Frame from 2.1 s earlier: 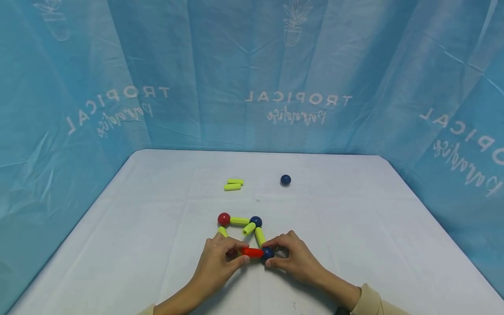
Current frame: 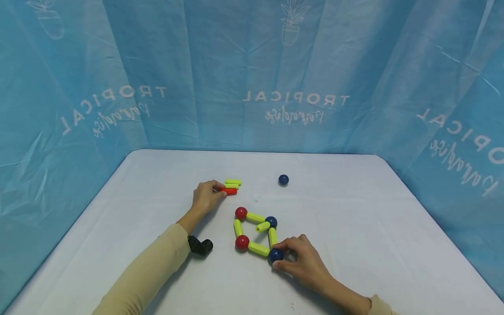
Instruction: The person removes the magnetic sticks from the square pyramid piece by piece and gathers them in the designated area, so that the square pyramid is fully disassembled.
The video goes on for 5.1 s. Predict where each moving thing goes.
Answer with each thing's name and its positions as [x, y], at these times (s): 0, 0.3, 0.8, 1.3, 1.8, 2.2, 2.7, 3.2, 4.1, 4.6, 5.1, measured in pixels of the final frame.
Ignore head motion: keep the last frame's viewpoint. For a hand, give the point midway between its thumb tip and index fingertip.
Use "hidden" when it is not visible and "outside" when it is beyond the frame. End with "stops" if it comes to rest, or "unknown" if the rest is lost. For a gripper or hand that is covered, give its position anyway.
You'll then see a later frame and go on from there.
yellow magnetic stick: [263, 226] [259, 231] [254, 238] [254, 238] [255, 239] [257, 242] [254, 232] [224, 201] [229, 195] stops
blue magnetic ball: [276, 255] [266, 264] [252, 273] [252, 273] [252, 274] [248, 277] [248, 278] [248, 278] [248, 277] [242, 268] [236, 268]
blue magnetic ball: [271, 222] [270, 230] [267, 238] [267, 237] [268, 239] [270, 244] [270, 245] [270, 245] [270, 245] [275, 249] [271, 257]
yellow magnetic stick: [272, 237] [268, 243] [260, 254] [260, 254] [260, 255] [260, 260] [260, 260] [260, 260] [260, 260] [260, 259] [254, 264]
yellow magnetic stick: [255, 218] [256, 221] [255, 226] [255, 226] [255, 227] [260, 230] [260, 230] [260, 230] [260, 231] [271, 232] [273, 236]
red magnetic ball: [241, 213] [243, 214] [244, 216] [244, 216] [246, 217] [253, 218] [253, 218] [253, 218] [253, 218] [269, 218] [273, 225]
red ball with two yellow sticks: [242, 242] [236, 242] [230, 242] [230, 242] [235, 243] [239, 244] [234, 243] [234, 243] [233, 242] [242, 232] [243, 233]
left hand: [220, 190] [219, 187] [226, 204] [243, 237] [249, 239] [252, 241] [247, 231] [218, 200] [222, 196] [220, 202] [231, 255]
right hand: [267, 256] [259, 265] [257, 259] [260, 236] [259, 239] [262, 245] [262, 245] [262, 245] [262, 245] [266, 250] [259, 255]

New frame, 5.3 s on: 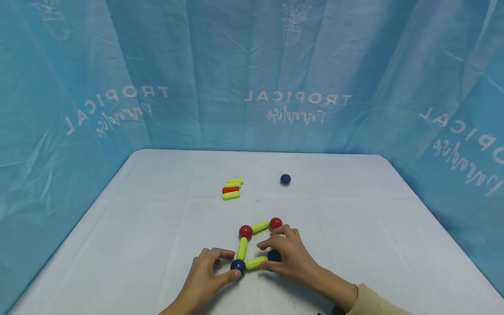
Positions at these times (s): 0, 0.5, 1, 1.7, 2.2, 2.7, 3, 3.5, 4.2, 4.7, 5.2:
blue magnetic ball: [238, 267] [242, 262] [243, 262] [229, 251] [235, 255] [235, 252] [234, 251] [233, 247] [234, 248] [234, 248] [224, 221]
blue magnetic ball: [274, 255] [276, 256] [277, 256] [284, 256] stops
yellow magnetic stick: [256, 262] [259, 260] [260, 260] [267, 260] [266, 261] [265, 262] [265, 260] [265, 260] [265, 260] [265, 260] [268, 255]
red magnetic ball: [276, 224] [283, 224] [284, 224] [289, 222] [289, 222] [289, 222] [289, 222] [289, 222] [289, 222] [289, 222] [298, 222]
red ball with two yellow sticks: [246, 232] [252, 229] [253, 229] [248, 223] [254, 227] [254, 224] [254, 225] [259, 226] [258, 230] [258, 230] [262, 228]
left hand: [234, 262] [240, 260] [241, 260] [227, 249] [234, 253] [235, 249] [234, 249] [231, 244] [234, 247] [233, 247] [223, 219]
right hand: [253, 256] [252, 260] [253, 260] [260, 259] [259, 260] [258, 261] [256, 250] [246, 230] [241, 236] [243, 235] [246, 233]

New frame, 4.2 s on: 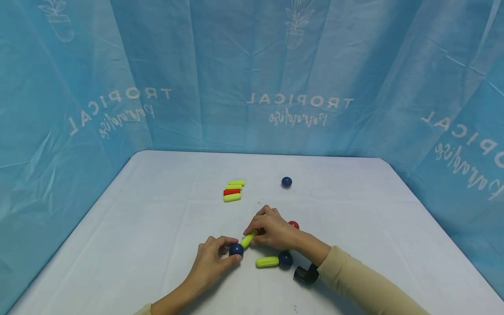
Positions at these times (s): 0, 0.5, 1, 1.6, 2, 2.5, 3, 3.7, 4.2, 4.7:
blue magnetic ball: [236, 250] [236, 250] [226, 222] [227, 201] [228, 201] [226, 211] stops
left hand: [235, 249] [234, 249] [224, 220] [225, 199] [226, 199] [230, 203] [260, 248] [264, 257] [257, 262] [254, 262]
right hand: [242, 238] [244, 237] [248, 235] [246, 235] [247, 233] [261, 228] [278, 250] [277, 258] [270, 264] [267, 263]

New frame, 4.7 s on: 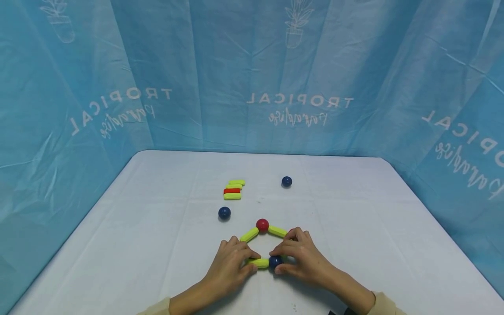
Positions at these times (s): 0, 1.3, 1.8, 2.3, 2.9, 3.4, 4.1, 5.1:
blue magnetic ball: [224, 213] [224, 213] [224, 213] [224, 213] [225, 213] [254, 199] [273, 181] [269, 185]
yellow magnetic stick: [259, 262] [225, 203] [232, 199] stops
left hand: [254, 262] [222, 204] [229, 197] [225, 200] [221, 211] [248, 197] [267, 181] [258, 176]

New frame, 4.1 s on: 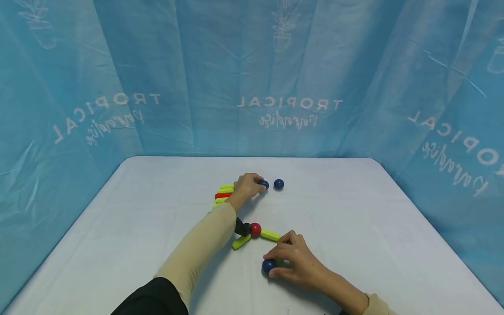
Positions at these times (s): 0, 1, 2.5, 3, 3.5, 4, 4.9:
blue magnetic ball: [269, 266] [269, 266] [262, 266] [249, 265] [246, 264] [231, 244] [224, 204]
left hand: [258, 184] [249, 179] [260, 264] [249, 262] [247, 261] [231, 242] [223, 201]
right hand: [260, 265] [260, 265] [266, 257] [256, 259] [258, 258] [259, 255] [258, 253]

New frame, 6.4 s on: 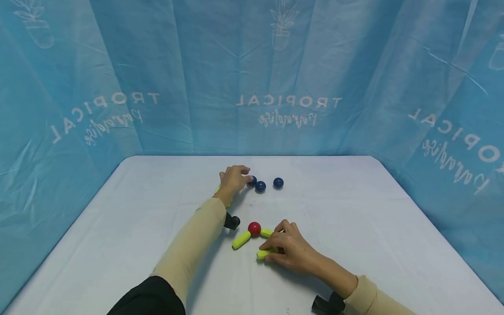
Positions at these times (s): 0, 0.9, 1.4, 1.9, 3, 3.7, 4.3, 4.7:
yellow magnetic stick: [265, 254] [266, 259] [269, 261] [268, 260] [227, 219] [221, 211] stops
left hand: [246, 172] [246, 238] [260, 260] [263, 261] [223, 220] [216, 210] stops
right hand: [256, 253] [267, 245] [273, 249] [272, 250] [273, 248] stops

